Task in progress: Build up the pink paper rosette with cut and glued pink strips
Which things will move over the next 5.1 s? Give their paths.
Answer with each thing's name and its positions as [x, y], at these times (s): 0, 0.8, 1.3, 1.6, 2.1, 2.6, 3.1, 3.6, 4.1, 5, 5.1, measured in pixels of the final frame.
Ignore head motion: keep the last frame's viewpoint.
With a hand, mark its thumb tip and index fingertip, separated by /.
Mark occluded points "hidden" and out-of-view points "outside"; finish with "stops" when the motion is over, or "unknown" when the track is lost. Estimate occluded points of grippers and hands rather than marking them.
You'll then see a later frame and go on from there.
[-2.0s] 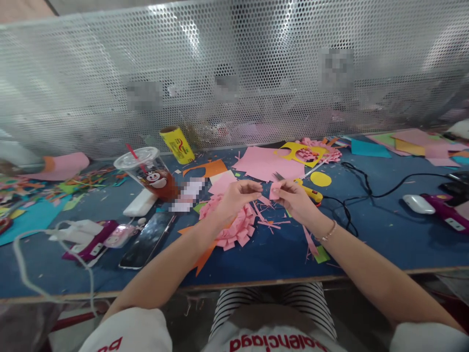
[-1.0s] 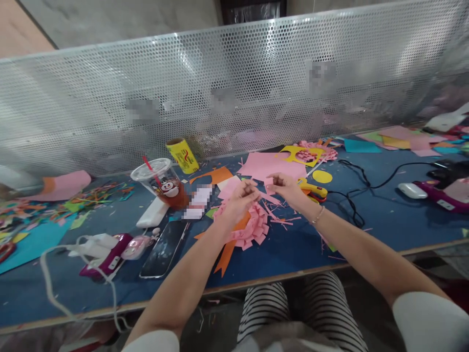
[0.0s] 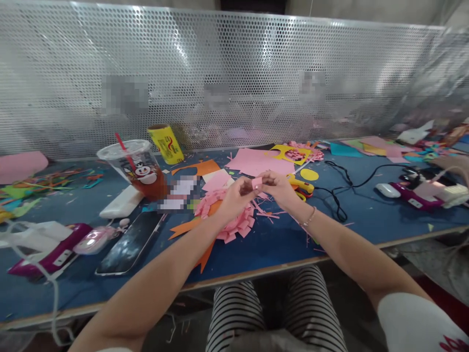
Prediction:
yellow hot glue gun: [301, 185] [301, 185] [301, 185] [291, 183] [289, 159] [283, 162] [284, 161] [283, 161] [309, 165] [323, 179] [323, 179]
left hand: [261, 192]/[254, 188] [251, 185]/[247, 184] [251, 185]/[247, 186] [251, 185]/[248, 186] [250, 184]/[246, 187] [252, 186]/[249, 189] [253, 187]/[251, 190] [250, 185]/[247, 188] [252, 187]/[247, 185] [239, 184]/[234, 179] [232, 188]/[224, 182]
right hand: [257, 189]/[258, 180] [296, 178]/[302, 181] [302, 177]/[304, 179] [290, 191]/[295, 189] [288, 170]/[294, 160] [284, 171]/[286, 162] [285, 170]/[288, 163] [287, 170]/[287, 164] [304, 171]/[307, 168] [260, 181]/[263, 182] [262, 181]/[265, 181]

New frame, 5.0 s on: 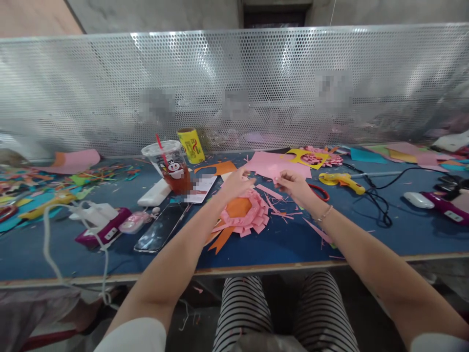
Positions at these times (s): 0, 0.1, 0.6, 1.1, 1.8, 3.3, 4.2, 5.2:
pink paper rosette with orange center and tails: [240, 208] [240, 208] [244, 213] [248, 181] [265, 176] [274, 180] [270, 179] [276, 182]
small folded pink paper strip: [278, 179] [278, 178] [273, 184] [286, 170] [290, 168] hidden [304, 160] [308, 155]
left hand: [255, 182]/[250, 177] [248, 185]/[241, 179] [238, 201]/[242, 186] [240, 173]/[232, 156] [244, 162]/[237, 155] [256, 181]/[255, 169] [254, 178]/[250, 166] [259, 188]/[260, 175]
right hand: [276, 180]/[279, 180] [277, 179]/[280, 180] [272, 189]/[275, 189] [285, 177]/[282, 174] [284, 174]/[286, 174] [290, 173]/[292, 173] [301, 167]/[302, 165] [306, 163]/[301, 161]

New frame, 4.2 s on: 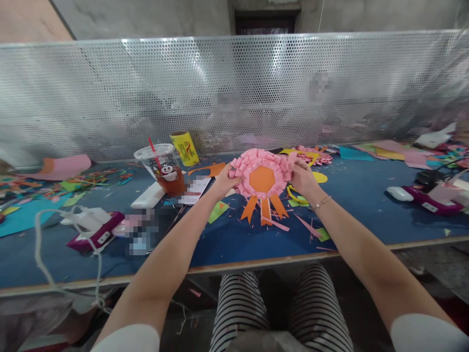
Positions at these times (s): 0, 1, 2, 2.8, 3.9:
pink paper rosette with orange center and tails: [262, 179] [267, 182] [264, 182] [272, 165] [263, 158]
small folded pink paper strip: [292, 159] [295, 155] hidden [297, 156] [321, 144]
left hand: [246, 179]/[242, 167] [251, 188]/[252, 176] [252, 184]/[249, 168] [211, 155]/[221, 154] [245, 176]/[247, 173]

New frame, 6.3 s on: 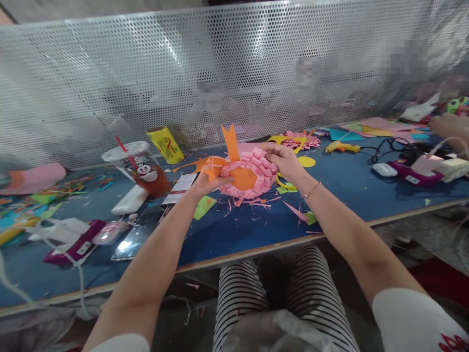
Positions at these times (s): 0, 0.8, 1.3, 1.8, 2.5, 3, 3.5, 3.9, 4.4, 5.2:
pink paper rosette with orange center and tails: [244, 177] [245, 177] [248, 178] [249, 176] [234, 152] [230, 152] [229, 153] [229, 151] [231, 152] [235, 155]
right hand: [266, 157]/[260, 150] [268, 151]/[263, 148] [262, 159]/[268, 153] [264, 155]/[266, 152] [264, 170]/[259, 171] [263, 174]/[251, 167] [263, 177]/[248, 173] [262, 176]/[249, 164] [259, 176]/[249, 158] [252, 168]/[253, 158]

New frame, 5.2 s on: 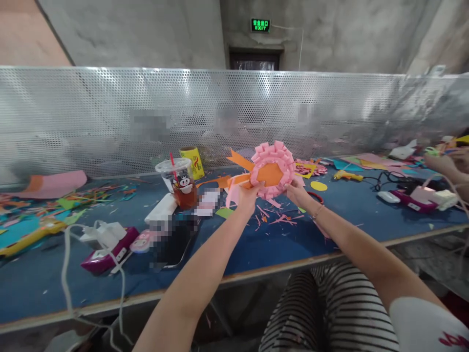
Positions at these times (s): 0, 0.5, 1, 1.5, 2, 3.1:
pink paper rosette with orange center and tails: [270, 173] [273, 173] [291, 170] [285, 188] [280, 180] [281, 181]
right hand: [285, 185]/[283, 177] [284, 185]/[287, 176] [304, 174]/[302, 167] [298, 184]/[295, 176] unknown

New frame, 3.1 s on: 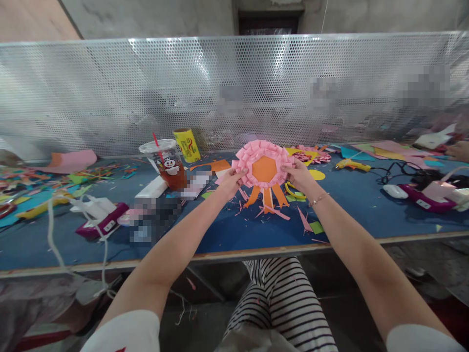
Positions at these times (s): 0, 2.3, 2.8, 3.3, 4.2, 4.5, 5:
pink paper rosette with orange center and tails: [264, 168] [272, 166] [270, 169] [267, 177] [259, 199] stops
left hand: [248, 170]/[244, 172] [223, 169]/[220, 170] [223, 173]/[219, 172] [223, 171]/[220, 170] [259, 181]/[259, 180] [262, 184]/[263, 182] [263, 184]/[265, 180]
right hand: [281, 168]/[286, 164] [289, 161]/[292, 163] [286, 164]/[286, 163] [281, 169]/[283, 171] [271, 177]/[270, 176] [267, 181]/[265, 182] [268, 179]/[265, 180]

